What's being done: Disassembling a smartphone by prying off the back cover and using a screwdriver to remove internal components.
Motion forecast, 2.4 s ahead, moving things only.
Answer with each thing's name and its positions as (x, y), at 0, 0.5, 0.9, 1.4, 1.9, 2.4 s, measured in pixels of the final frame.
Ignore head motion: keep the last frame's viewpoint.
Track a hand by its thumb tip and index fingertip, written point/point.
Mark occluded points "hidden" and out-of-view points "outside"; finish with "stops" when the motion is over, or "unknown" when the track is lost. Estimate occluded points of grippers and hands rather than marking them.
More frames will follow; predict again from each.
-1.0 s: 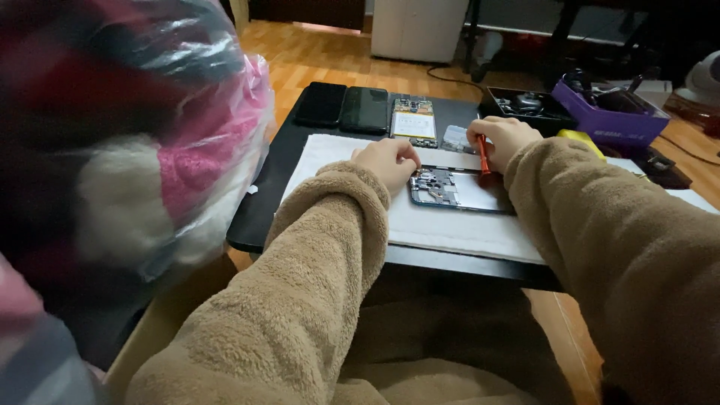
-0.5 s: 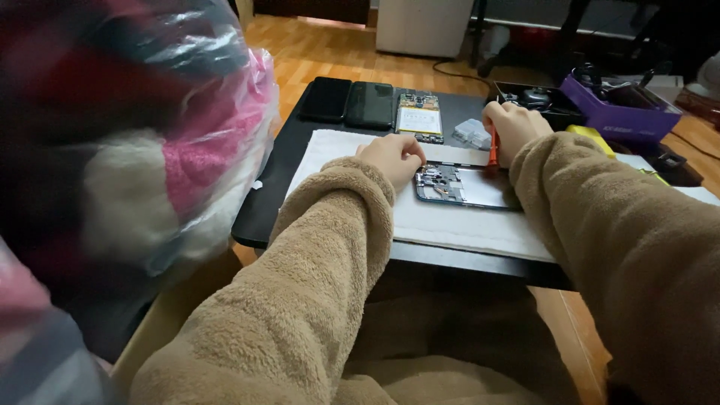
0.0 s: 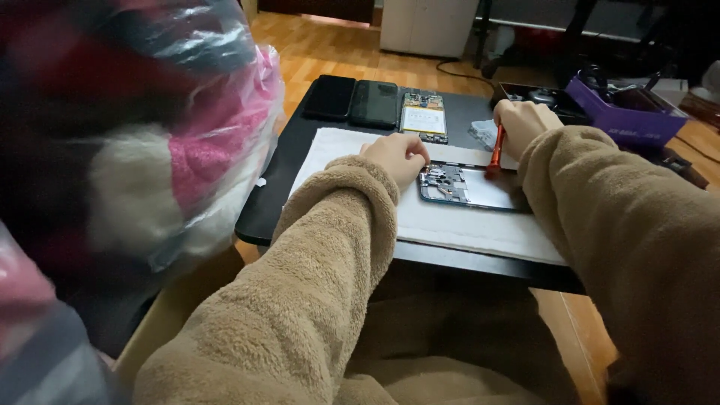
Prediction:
red screwdriver: (497, 149) (499, 149) (499, 147) (513, 137) (523, 124) (524, 143)
right hand: (509, 131)/(505, 123) (506, 141)/(507, 131) (508, 140)/(500, 136) (512, 137)/(498, 132) (483, 125)/(482, 123) (477, 124)/(484, 151)

